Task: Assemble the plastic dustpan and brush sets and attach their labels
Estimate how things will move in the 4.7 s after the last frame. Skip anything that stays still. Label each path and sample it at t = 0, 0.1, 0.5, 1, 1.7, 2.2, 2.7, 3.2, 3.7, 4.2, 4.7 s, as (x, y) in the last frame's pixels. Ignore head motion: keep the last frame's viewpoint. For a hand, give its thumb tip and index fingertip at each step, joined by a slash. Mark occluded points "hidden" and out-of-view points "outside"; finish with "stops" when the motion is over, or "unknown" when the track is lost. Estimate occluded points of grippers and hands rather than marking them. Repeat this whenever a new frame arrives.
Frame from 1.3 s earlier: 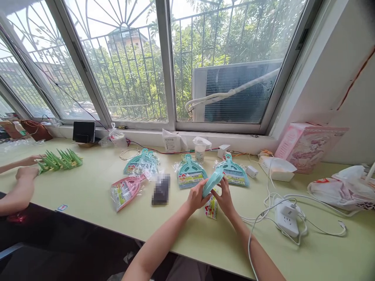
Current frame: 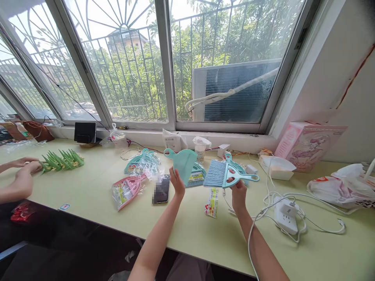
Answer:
teal plastic dustpan: (184, 165) (186, 164) (213, 183) (214, 182) (212, 185) (214, 187) (213, 188) (214, 190) (216, 193) stops
teal hand brush: (226, 174) (225, 174) (217, 179) (214, 183) (212, 187) (214, 188) (213, 190) (215, 192) (217, 193) stops
left hand: (175, 169)/(177, 165) (178, 170)/(179, 166) (211, 193)/(211, 183) (208, 185)/(209, 178) (206, 178)/(210, 179) (208, 180)/(208, 184) (208, 180)/(206, 187) (209, 181)/(209, 185) (213, 185)/(214, 185) stops
right hand: (229, 178)/(228, 177) (227, 179)/(226, 178) (216, 185)/(216, 187) (224, 182)/(223, 181) (220, 181)/(219, 176) stops

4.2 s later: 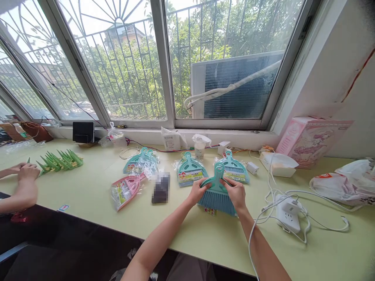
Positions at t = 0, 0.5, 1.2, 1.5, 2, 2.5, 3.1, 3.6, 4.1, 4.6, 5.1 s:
teal plastic dustpan: (217, 191) (217, 191) (217, 191) (217, 191) (217, 191) (196, 169) (196, 169) (209, 177) (209, 176) (211, 175) (214, 175)
teal hand brush: (218, 192) (218, 192) (219, 191) (219, 191) (219, 191) (198, 169) (198, 170) (209, 177) (209, 176) (211, 175) (214, 175)
colorful paper label: (211, 212) (211, 212) (211, 212) (211, 212) (211, 212) (211, 212) (211, 206) (212, 189) (211, 185) (212, 184) (214, 183)
left hand: (212, 184)/(214, 182) (212, 184)/(213, 181) (214, 186)/(214, 182) (213, 186)/(213, 182) (214, 185)/(214, 182) (190, 168)/(189, 168) (194, 172)/(190, 166) (204, 179)/(202, 170) (207, 185)/(203, 172) (207, 185)/(203, 170) (194, 169)/(192, 162)
right hand: (220, 178)/(220, 178) (219, 178)/(219, 176) (220, 180)/(220, 177) (220, 180)/(221, 178) (222, 179)/(222, 179) (228, 179)/(224, 176) (214, 197)/(212, 189) (216, 181)/(219, 180) (219, 179)/(230, 174) (217, 181)/(219, 178) (220, 180)/(223, 177)

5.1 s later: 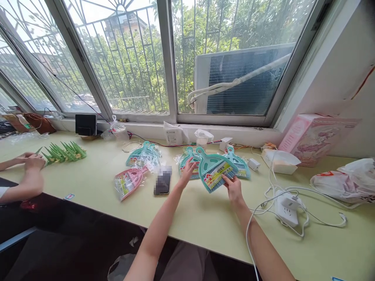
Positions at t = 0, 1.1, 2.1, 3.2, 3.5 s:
colorful paper label: (218, 175) (221, 176) (222, 174) (211, 175) (206, 171)
left hand: (196, 164)/(194, 157) (165, 164)/(167, 163) (192, 169)/(192, 166) (194, 172)/(192, 170) (189, 170)/(189, 172)

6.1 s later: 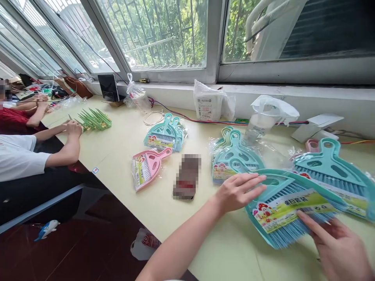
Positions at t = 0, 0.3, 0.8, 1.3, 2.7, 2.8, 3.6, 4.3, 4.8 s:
teal plastic dustpan: (287, 203) (286, 194) (280, 196) (298, 193) (301, 191) (301, 191) (324, 196) (328, 203) (285, 187)
teal hand brush: (285, 201) (286, 193) (280, 196) (298, 193) (303, 192) (303, 192) (323, 197) (328, 203) (285, 187)
colorful paper label: hidden (290, 204) (284, 207) (300, 210) (320, 211) (329, 211) (316, 210) (324, 220) (279, 190)
left hand: (253, 192)/(265, 191) (264, 202)/(266, 185) (268, 192)/(254, 164) (288, 213)/(270, 178) (326, 207)/(323, 205) (328, 207)/(324, 203) (289, 174)/(274, 159) (327, 236)/(297, 186) (265, 193)/(259, 179)

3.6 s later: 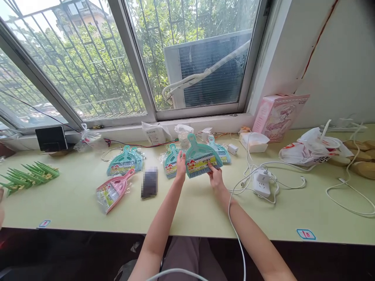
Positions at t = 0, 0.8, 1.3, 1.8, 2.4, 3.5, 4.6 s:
teal plastic dustpan: (201, 157) (203, 159) (191, 160) (193, 163) (195, 161) (195, 162) (192, 163)
teal hand brush: (201, 158) (203, 159) (191, 160) (193, 163) (195, 161) (195, 162) (192, 163)
colorful paper label: (202, 164) (205, 166) (191, 163) (194, 166) (195, 163) (195, 166) (195, 166)
left hand: (186, 153)/(185, 151) (201, 168)/(196, 158) (185, 166)/(185, 163) (188, 168)/(188, 165) (189, 167)/(189, 162) stops
right hand: (208, 163)/(209, 161) (209, 162)/(211, 161) (200, 167)/(200, 171) (197, 170)/(203, 177) (201, 168)/(203, 165) (214, 158)/(213, 155) (208, 165)/(208, 161)

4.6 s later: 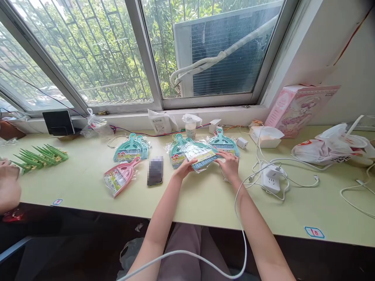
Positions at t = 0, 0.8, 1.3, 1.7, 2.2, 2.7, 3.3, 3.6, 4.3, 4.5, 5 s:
teal plastic dustpan: (199, 154) (200, 155) (199, 156) (195, 152) (199, 155) (202, 153) (208, 148) (202, 150) (200, 153) (196, 153) (187, 151)
teal hand brush: (199, 154) (200, 155) (199, 156) (195, 152) (199, 155) (202, 153) (208, 149) (202, 150) (200, 154) (196, 154) (187, 151)
colorful paper label: (202, 158) (201, 158) (200, 159) (195, 156) (200, 160) (203, 159) (208, 156) (202, 157) (201, 160) (199, 161) (189, 159)
left hand: (198, 161)/(196, 153) (196, 161)/(199, 158) (190, 160)/(192, 157) (185, 159)/(185, 157) (193, 165)/(194, 163) (196, 167)/(197, 158) (201, 167)/(195, 147) (193, 153)/(194, 155) (188, 155)/(185, 155) (193, 159)/(193, 152) (195, 160)/(199, 150)
right hand: (216, 157)/(216, 153) (211, 162)/(208, 157) (208, 162)/(207, 161) (209, 168)/(210, 149) (215, 156)/(211, 156) (216, 155)/(216, 149) (220, 154)/(219, 153) (214, 156)/(213, 152) (212, 158)/(211, 155) (207, 159)/(207, 155) (206, 155)/(206, 149)

